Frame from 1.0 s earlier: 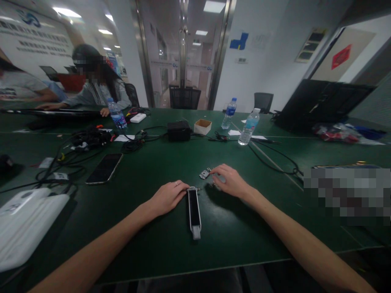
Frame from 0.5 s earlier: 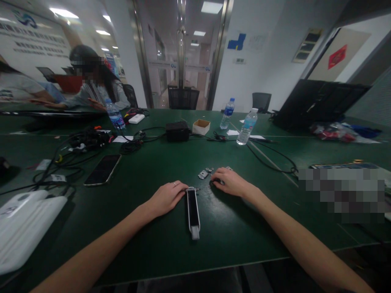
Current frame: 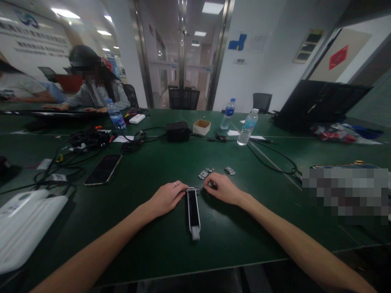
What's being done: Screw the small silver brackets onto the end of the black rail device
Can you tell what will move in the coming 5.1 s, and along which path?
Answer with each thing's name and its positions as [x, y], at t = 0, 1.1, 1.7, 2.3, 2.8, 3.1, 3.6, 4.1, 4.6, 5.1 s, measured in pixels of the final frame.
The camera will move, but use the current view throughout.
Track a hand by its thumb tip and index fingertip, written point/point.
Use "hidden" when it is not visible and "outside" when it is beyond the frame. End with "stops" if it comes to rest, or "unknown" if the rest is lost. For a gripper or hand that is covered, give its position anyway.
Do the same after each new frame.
left hand: [184, 194]/[190, 190] [184, 194]/[189, 191] [184, 194]/[189, 189] [184, 193]/[188, 187] [191, 199]/[194, 195] [191, 201]/[194, 198] [181, 193]/[184, 191] [181, 193]/[184, 190] [182, 193]/[184, 191] [184, 194]/[187, 190]
right hand: [207, 187]/[207, 188] [199, 194]/[199, 189] [214, 185]/[211, 186] [204, 188]/[204, 187] [195, 197]/[197, 194] [193, 198]/[195, 196] [214, 180]/[212, 181] [224, 185]/[221, 183] [222, 184]/[220, 185] [202, 191]/[200, 192]

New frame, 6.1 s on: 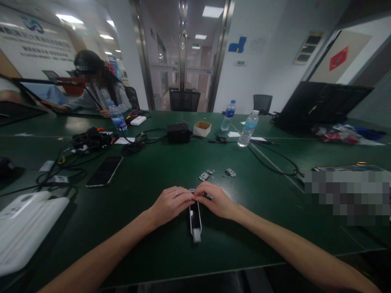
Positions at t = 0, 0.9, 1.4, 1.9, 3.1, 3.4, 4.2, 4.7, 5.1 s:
left hand: [192, 201]/[195, 199] [180, 196]/[183, 192] [182, 196]/[184, 192] [184, 196]/[187, 192] [185, 196]/[188, 193] [180, 195]/[182, 192] [181, 195]/[184, 192] [184, 196]/[186, 193] [185, 196]/[187, 192]
right hand: [195, 198]/[194, 199] [216, 179]/[214, 180] [216, 181]/[216, 181] [214, 184]/[215, 184] [200, 190]/[202, 189] [214, 175]/[213, 173] [218, 177]/[215, 176] [217, 182]/[216, 182] [207, 187]/[206, 188]

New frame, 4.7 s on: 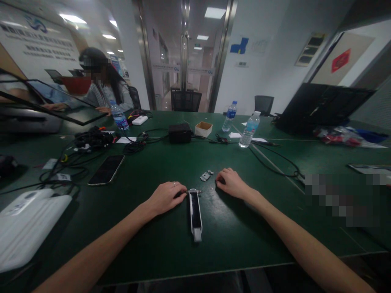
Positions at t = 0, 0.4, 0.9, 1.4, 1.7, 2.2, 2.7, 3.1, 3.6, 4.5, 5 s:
left hand: [185, 196]/[187, 193] [186, 195]/[188, 192] [194, 200]/[196, 197] [180, 194]/[182, 191] [182, 195]/[183, 192] [183, 195]/[185, 192] [185, 195]/[187, 192] [186, 195]/[187, 192] [186, 196]/[187, 192] [195, 202]/[196, 200] [180, 193]/[184, 189]
right hand: [217, 182]/[217, 182] [208, 187]/[207, 188] [196, 199]/[199, 197] [210, 185]/[209, 184] [212, 189]/[210, 188] [213, 189]/[211, 190] [212, 189]/[211, 190] [212, 190]/[212, 190] [214, 191]/[213, 191] [198, 200]/[199, 200] [203, 192]/[202, 191]

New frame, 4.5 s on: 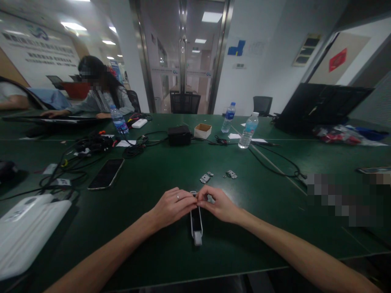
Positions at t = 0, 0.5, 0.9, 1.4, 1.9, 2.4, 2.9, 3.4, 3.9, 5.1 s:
small silver bracket: [205, 179] [205, 179] [205, 179] [205, 179] [205, 179] [205, 179] [205, 179] [205, 179] [205, 179] [198, 184]
left hand: [195, 205]/[196, 203] [180, 195]/[184, 192] [182, 198]/[185, 195] [183, 198]/[186, 195] [186, 197]/[187, 194] [186, 198]/[188, 196] [187, 198]/[188, 195] [187, 198]/[188, 196] [186, 198]/[188, 196] [188, 197]/[189, 192]
right hand: [198, 203]/[199, 202] [203, 195]/[202, 193] [204, 196]/[203, 196] [204, 196]/[203, 196] [204, 196]/[203, 197] [203, 196]/[203, 196] [203, 196]/[203, 197] [203, 196]/[203, 196] [204, 196]/[202, 196] [206, 186]/[201, 185]

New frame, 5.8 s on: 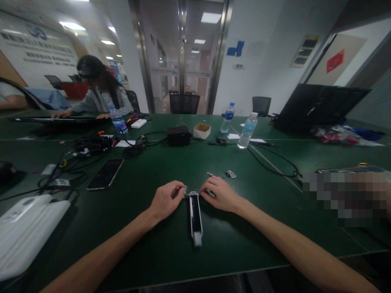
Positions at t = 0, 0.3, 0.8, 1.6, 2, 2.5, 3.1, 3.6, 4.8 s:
small silver bracket: [185, 191] [182, 192] [183, 195] [184, 200] stops
small silver bracket: [231, 174] [231, 174] [231, 174] [229, 172] [229, 172] [212, 180] [208, 192] [207, 194] [206, 196]
left hand: [184, 190]/[186, 189] [182, 190]/[183, 190] [183, 192]/[184, 193] [185, 197]/[185, 198] stops
right hand: [202, 194]/[201, 193] [202, 197]/[203, 197] [204, 197]/[205, 198] [211, 181]/[212, 178] [229, 173]/[231, 174] [213, 184]/[213, 184] [203, 196]/[201, 192] [204, 199]/[201, 194] [209, 186]/[207, 184]

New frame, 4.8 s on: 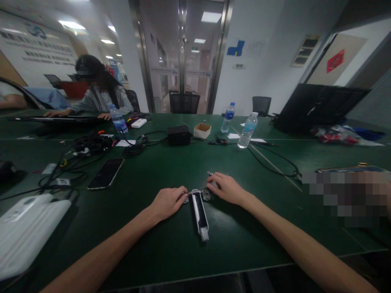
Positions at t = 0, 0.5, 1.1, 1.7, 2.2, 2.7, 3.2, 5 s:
right hand: [209, 185]/[208, 184] [224, 175]/[223, 177] [207, 192]/[204, 193] stops

